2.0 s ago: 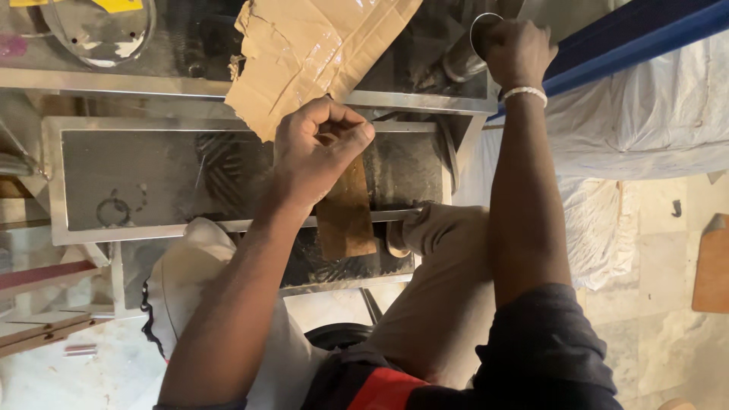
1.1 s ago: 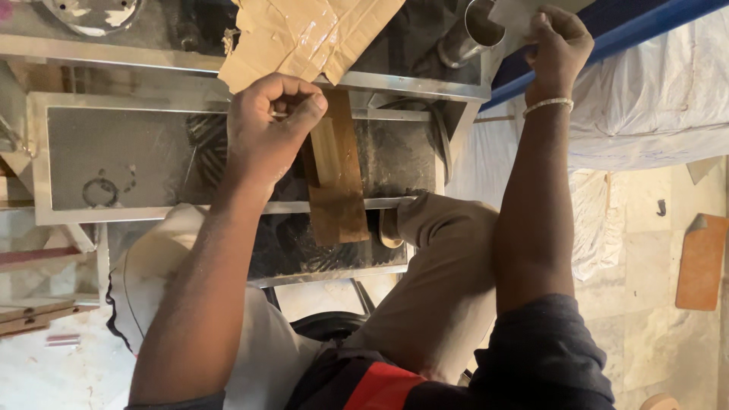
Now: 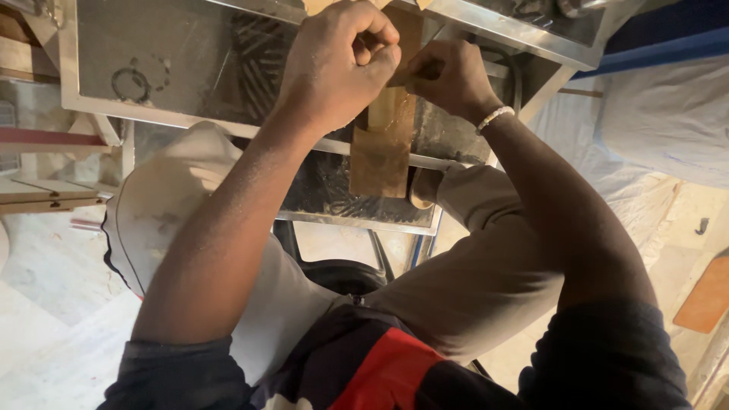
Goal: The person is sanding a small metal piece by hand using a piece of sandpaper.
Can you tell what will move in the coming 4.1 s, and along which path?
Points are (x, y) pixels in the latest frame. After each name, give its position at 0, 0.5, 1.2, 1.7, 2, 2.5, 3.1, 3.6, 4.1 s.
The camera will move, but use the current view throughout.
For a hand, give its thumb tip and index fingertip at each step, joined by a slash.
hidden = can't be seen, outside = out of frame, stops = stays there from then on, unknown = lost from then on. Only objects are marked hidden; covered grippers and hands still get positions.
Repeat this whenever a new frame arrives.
small flat steel blade: (408, 77) (394, 70) (393, 40) (395, 31) (400, 71) (402, 64) (402, 36) (398, 34) (392, 42)
left hand: (395, 52)/(387, 45) (382, 109)/(383, 68) (396, 89)/(381, 57) (392, 86)/(376, 64) (394, 130)/(391, 82) (406, 121)/(392, 88) (409, 89)/(385, 67) (395, 96)/(382, 54) (396, 102)/(373, 82)
right hand: (410, 84)/(414, 70) (408, 84)/(401, 61) (405, 54)/(395, 29) (401, 47)/(392, 28) (409, 86)/(398, 58) (411, 71)/(401, 47) (414, 53)/(401, 36) (406, 47)/(403, 27) (405, 61)/(396, 49)

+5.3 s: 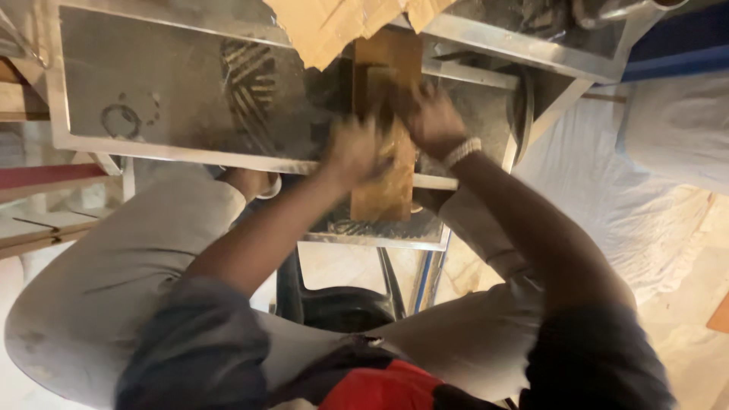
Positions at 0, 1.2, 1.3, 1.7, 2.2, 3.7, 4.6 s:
small flat steel blade: (394, 100) (399, 94) (397, 142) (454, 204) (514, 265) (566, 258) (525, 245)
left hand: (394, 168)/(379, 126) (396, 155)/(384, 120) (400, 193)/(393, 148) (418, 190)/(422, 158) (536, 245)/(522, 215) (576, 314)/(608, 199) (537, 269)/(570, 212)
right hand: (407, 113)/(389, 94) (416, 112)/(396, 86) (413, 167)/(398, 142) (475, 224)/(452, 208) (518, 277)/(508, 261) (566, 263)/(539, 237) (530, 257)/(506, 239)

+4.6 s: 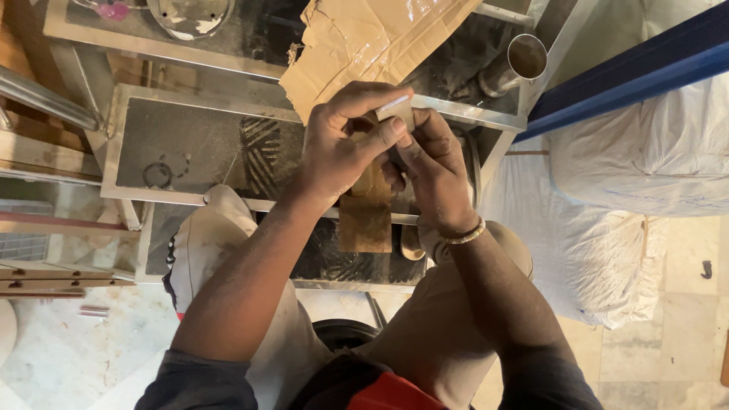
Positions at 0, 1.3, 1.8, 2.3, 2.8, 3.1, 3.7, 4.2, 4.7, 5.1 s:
small flat steel blade: (398, 120) (404, 115) (400, 117) (396, 105) (397, 116) (400, 125) (377, 157) (375, 201) (375, 175) (372, 149)
left hand: (402, 126)/(408, 93) (399, 125)/(407, 100) (393, 122)/(383, 102) (386, 112)/(375, 91) (379, 107)/(377, 86) (378, 111)/(379, 92) (371, 184)/(371, 156) (380, 229)/(372, 187) (364, 211)/(360, 184) (369, 184)/(359, 157)
right hand: (404, 130)/(392, 125) (410, 128)/(401, 123) (404, 133)/(400, 122) (417, 127)/(407, 103) (401, 139)/(401, 101) (392, 152)/(402, 99) (382, 164)/(373, 156) (378, 199)/(375, 199) (387, 183)/(376, 165) (382, 158)/(372, 148)

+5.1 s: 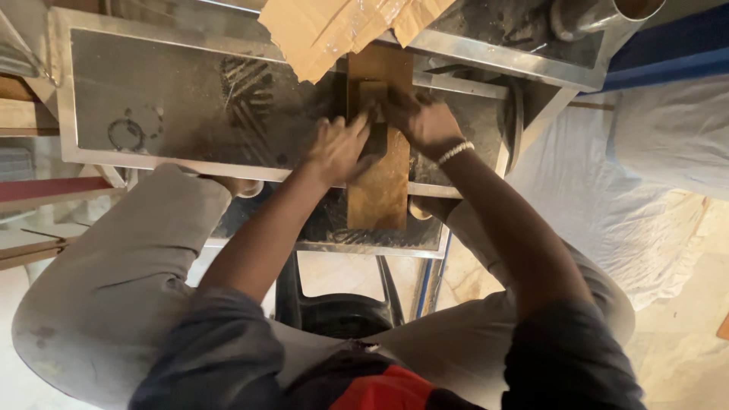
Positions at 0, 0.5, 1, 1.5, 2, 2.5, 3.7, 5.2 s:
small flat steel blade: (385, 110) (378, 90) (391, 82) (379, 73) (379, 69) (384, 73) (380, 140) (383, 153)
left hand: (378, 158)/(367, 118) (360, 145)/(352, 106) (380, 133)/(370, 101) (366, 132)/(356, 90) (369, 127)/(355, 89) (372, 129)/(358, 91) (362, 196)/(360, 138) (371, 194)/(372, 144)
right hand: (397, 123)/(385, 108) (392, 101)/(378, 87) (409, 90)/(400, 79) (393, 87)/(387, 77) (395, 76)/(401, 76) (404, 79)/(402, 63) (402, 141)/(383, 126) (400, 166)/(383, 148)

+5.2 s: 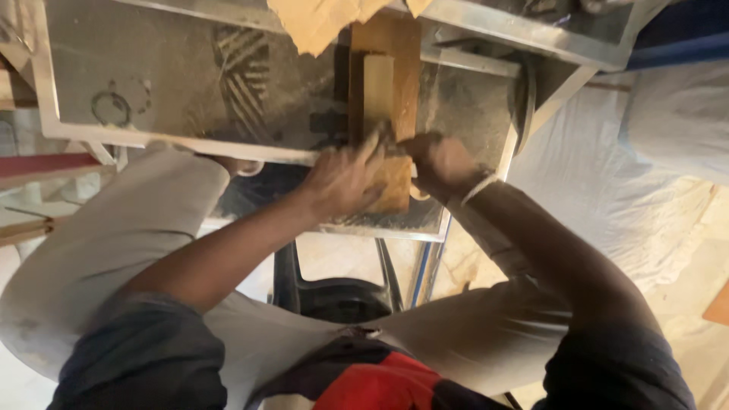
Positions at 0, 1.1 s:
small flat steel blade: (393, 146) (387, 118)
left hand: (379, 190)/(381, 136) (379, 168)/(373, 127)
right hand: (410, 159)/(393, 141) (401, 119)/(387, 104)

